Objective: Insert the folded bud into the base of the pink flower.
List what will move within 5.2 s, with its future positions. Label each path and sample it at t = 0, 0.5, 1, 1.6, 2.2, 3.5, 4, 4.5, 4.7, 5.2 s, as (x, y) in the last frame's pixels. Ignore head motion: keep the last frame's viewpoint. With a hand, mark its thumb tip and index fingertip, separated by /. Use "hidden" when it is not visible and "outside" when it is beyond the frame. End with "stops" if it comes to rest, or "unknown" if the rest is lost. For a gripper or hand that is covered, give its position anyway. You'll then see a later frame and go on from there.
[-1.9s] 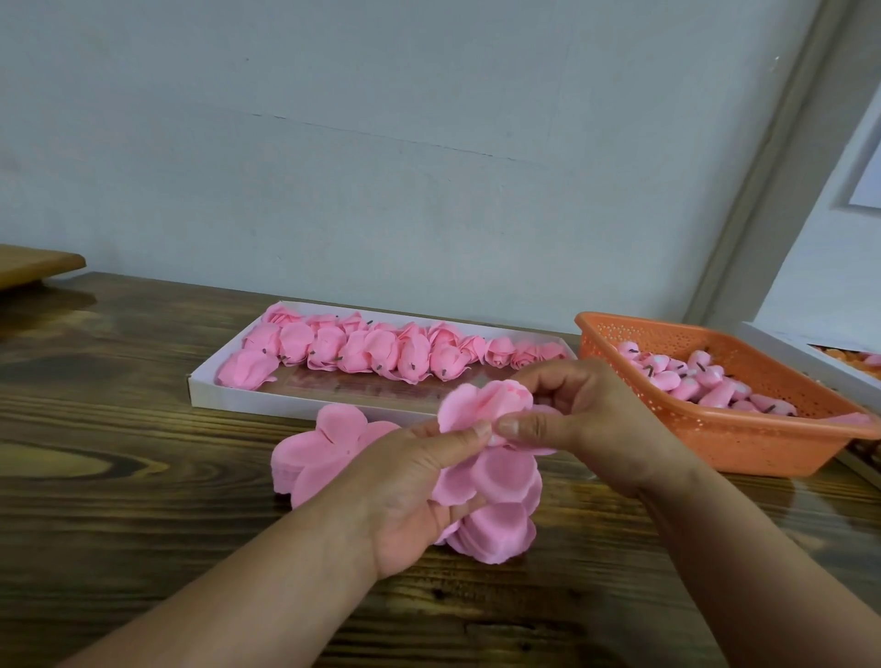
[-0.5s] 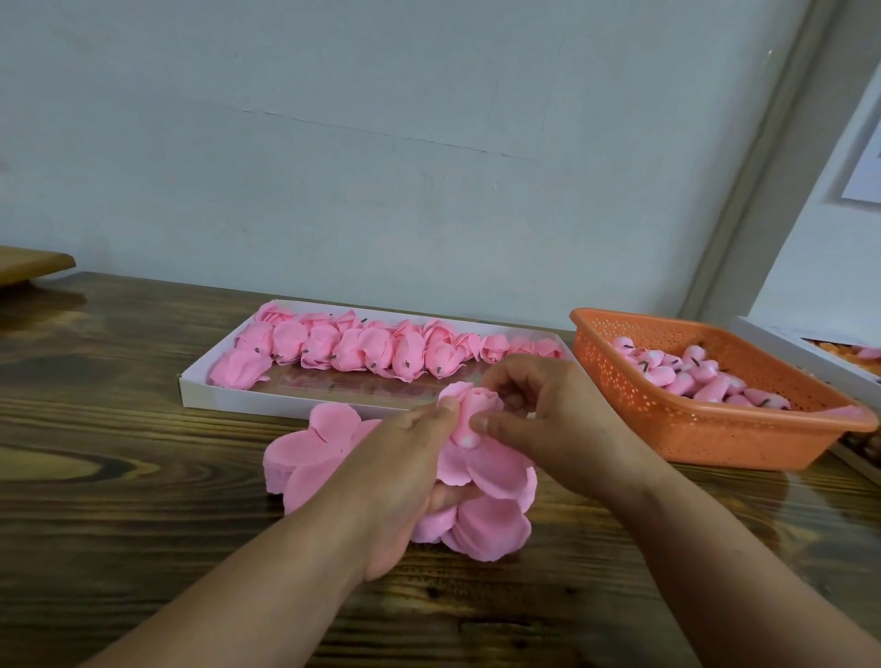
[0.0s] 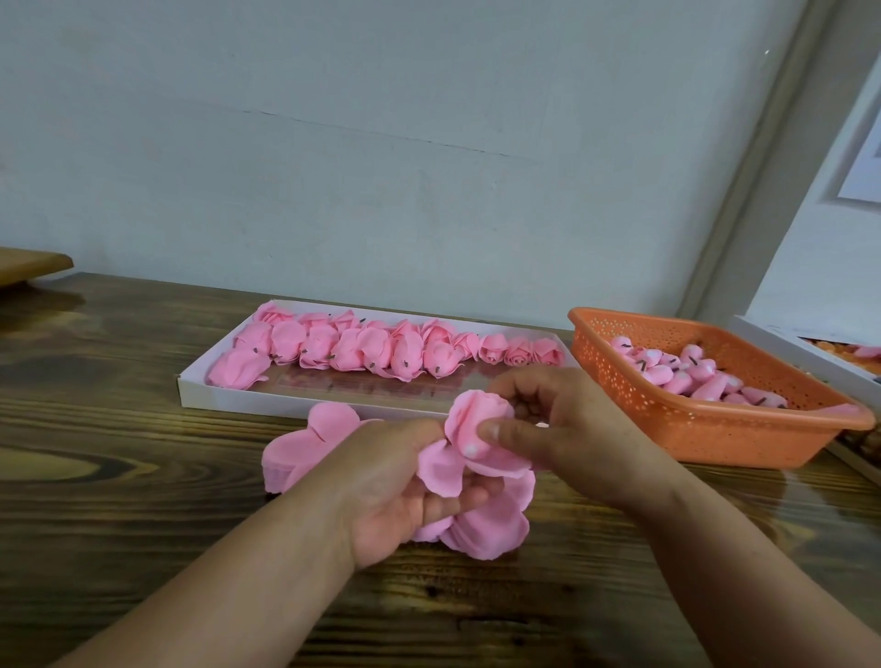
pink folded rose bud: (478, 426) (478, 430) (488, 418) (473, 419) (489, 411) (480, 423) (478, 424) (483, 409) (493, 398) (480, 407)
left hand: (476, 446)/(497, 446) (496, 438)/(502, 450) (486, 430)/(500, 436) (460, 350)/(500, 424) (449, 412)/(468, 421) (477, 414)/(501, 403) (484, 412)/(502, 402) (472, 401)/(499, 394) (445, 421)/(467, 401) (481, 441)/(467, 390)
right hand: (477, 430)/(474, 419) (458, 431)/(469, 422) (499, 389)/(500, 403) (469, 399)/(468, 417) (495, 387)/(491, 406) (484, 403)/(488, 415) (479, 415)/(484, 420) (484, 393)/(489, 392) (502, 381)/(510, 380) (492, 388)/(488, 393)

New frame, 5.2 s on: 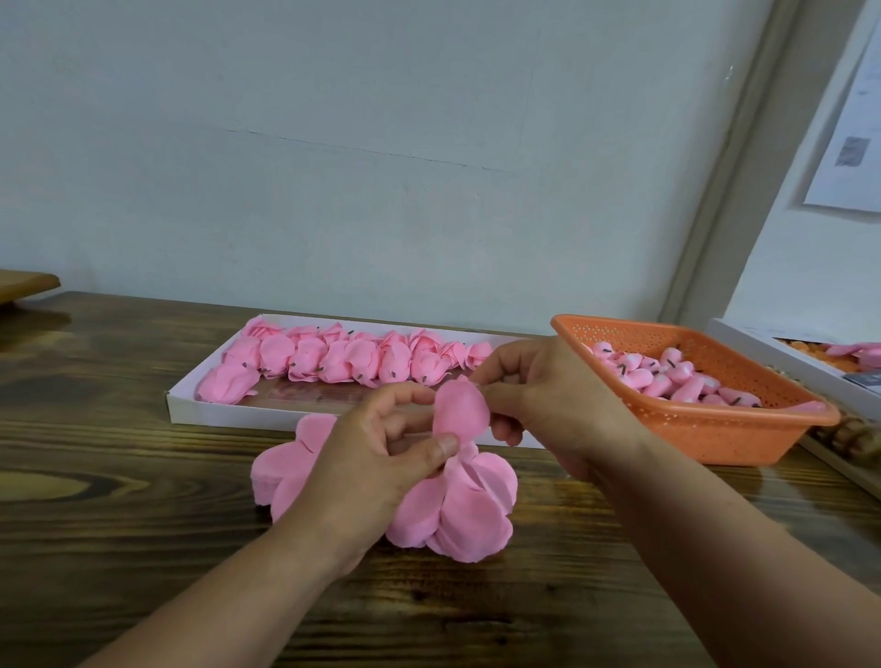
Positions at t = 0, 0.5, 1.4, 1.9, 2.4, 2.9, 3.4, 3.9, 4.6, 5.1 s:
pink folded rose bud: (461, 415) (448, 422) (447, 420) (445, 424) (437, 420) (466, 436) (467, 435) (475, 435) (460, 440) (461, 426)
left hand: (461, 447)/(448, 398) (438, 413)/(446, 416) (450, 422)/(452, 405) (453, 425)/(473, 418) (441, 415)/(440, 440) (465, 430)/(491, 430) (477, 447)/(489, 437) (477, 462)/(503, 437) (451, 424)/(480, 428) (447, 412)/(489, 412)
right hand: (473, 396)/(468, 401) (463, 409)/(458, 417) (453, 406)/(461, 410) (444, 402)/(450, 406) (436, 567)/(447, 461) (461, 442)/(475, 437) (449, 516)/(441, 465) (466, 439)/(476, 436) (462, 442)/(474, 446) (481, 410)/(469, 417)

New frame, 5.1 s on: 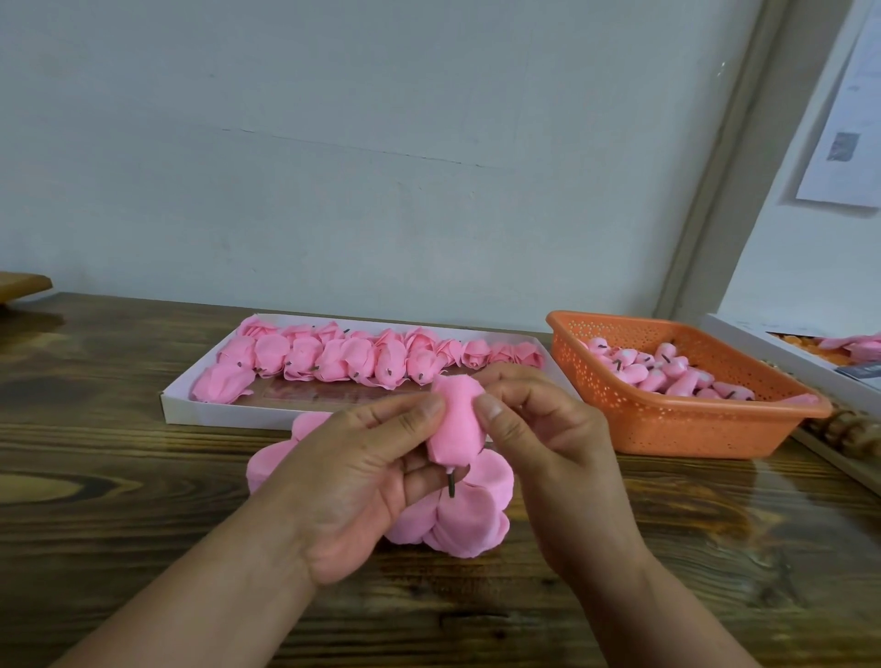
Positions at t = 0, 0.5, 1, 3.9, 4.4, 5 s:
pink folded rose bud: (456, 421) (455, 427) (454, 436) (425, 424) (437, 442) (448, 415)
left hand: (442, 407)/(484, 407) (451, 410)/(485, 409) (447, 420)/(482, 416) (477, 408)/(513, 429) (493, 419)/(529, 441) (520, 411)/(518, 449)
right hand: (476, 405)/(464, 412) (471, 422)/(473, 431) (458, 432)/(467, 436) unknown

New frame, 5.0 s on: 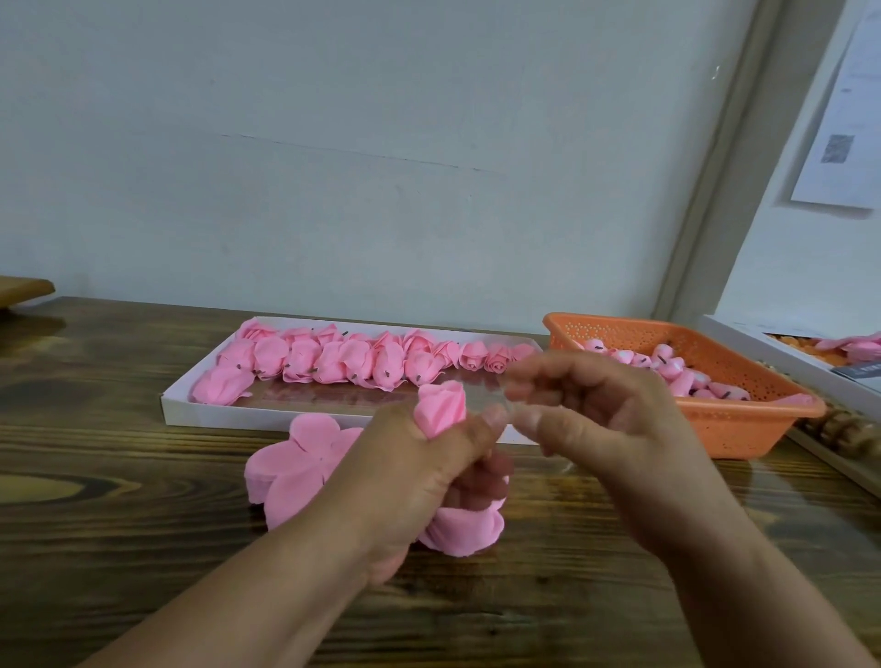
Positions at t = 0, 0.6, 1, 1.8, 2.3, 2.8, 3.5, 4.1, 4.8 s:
pink folded rose bud: (440, 415) (464, 402) (459, 355) (503, 399) (506, 411) (507, 413) (491, 406) (489, 389) (484, 380)
pink five-petal flower layer: (447, 496) (447, 496) (447, 496) (440, 477) (441, 475) (439, 470) (454, 445) (457, 420) (457, 411)
left hand: (510, 410)/(510, 448) (517, 445)/(495, 445) (504, 400)/(488, 412) (411, 447)/(416, 447) (408, 434)/(422, 434) (399, 429)/(404, 435) (426, 423)/(440, 437) (436, 422)/(456, 418) (444, 399)/(456, 400)
right hand: (505, 437)/(495, 380) (453, 420)/(432, 391) (453, 367)/(429, 341) (507, 383)/(506, 386) (509, 395)/(504, 398) (511, 397)/(506, 398) (498, 389)/(494, 391) (496, 371)/(491, 375) (495, 362)/(490, 365)

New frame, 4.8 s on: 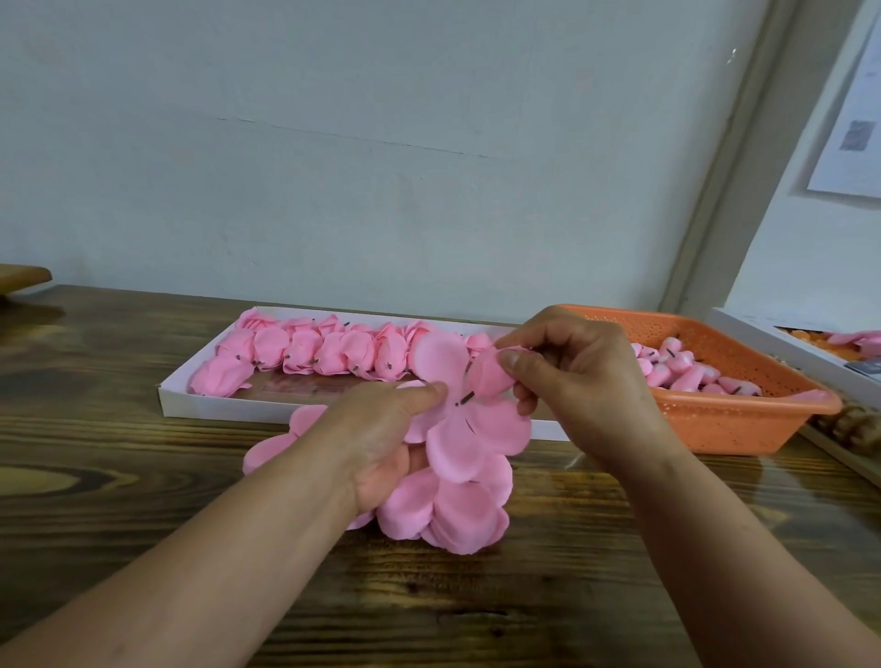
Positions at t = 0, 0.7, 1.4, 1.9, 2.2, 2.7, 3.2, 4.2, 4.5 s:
pink folded rose bud: (490, 373) (471, 403) (466, 395) (462, 420) (458, 418) (469, 426) (461, 430) (473, 441) (469, 430)
pink five-petal flower layer: (461, 405) (460, 424) (455, 412) (456, 437) (455, 437) (459, 448) (458, 456) (465, 467) (459, 457)
left hand: (448, 393)/(460, 394) (446, 404)/(466, 410) (439, 378)/(460, 380) (444, 395)/(471, 399) (444, 403)/(470, 411) (476, 431)/(479, 414) (466, 426)/(470, 431) (476, 444)/(477, 444) (443, 428)/(460, 436)
right hand: (502, 355)/(497, 358) (473, 387)/(462, 391) (470, 378)/(458, 380) (458, 400)/(442, 402) (459, 396)/(445, 399) (458, 411)/(453, 372) (456, 428)/(453, 415) (458, 417)/(455, 418) (469, 406)/(463, 412)

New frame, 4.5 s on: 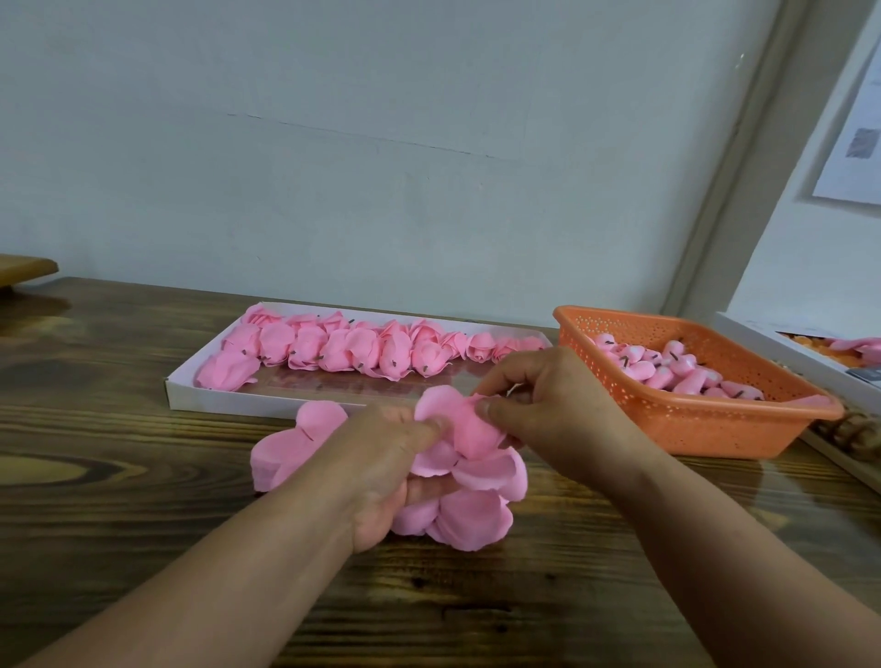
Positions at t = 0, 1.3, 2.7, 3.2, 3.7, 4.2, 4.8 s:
pink folded rose bud: (475, 428) (467, 452) (457, 444) (472, 431) (466, 440) (464, 443) (477, 425)
pink five-petal flower layer: (465, 455) (472, 485) (477, 473) (483, 460) (474, 472) (472, 476) (474, 464)
left hand: (450, 426)/(466, 434) (460, 438)/(472, 465) (436, 325)/(490, 389) (445, 404)/(462, 413) (461, 426)/(471, 428) (468, 417)/(477, 429) (464, 482)/(471, 430)
right hand: (476, 405)/(471, 411) (451, 427)/(458, 434) (444, 425)/(447, 435) (463, 409)/(474, 416) (452, 420)/(470, 415) (460, 423)/(466, 418) (480, 404)/(482, 403)

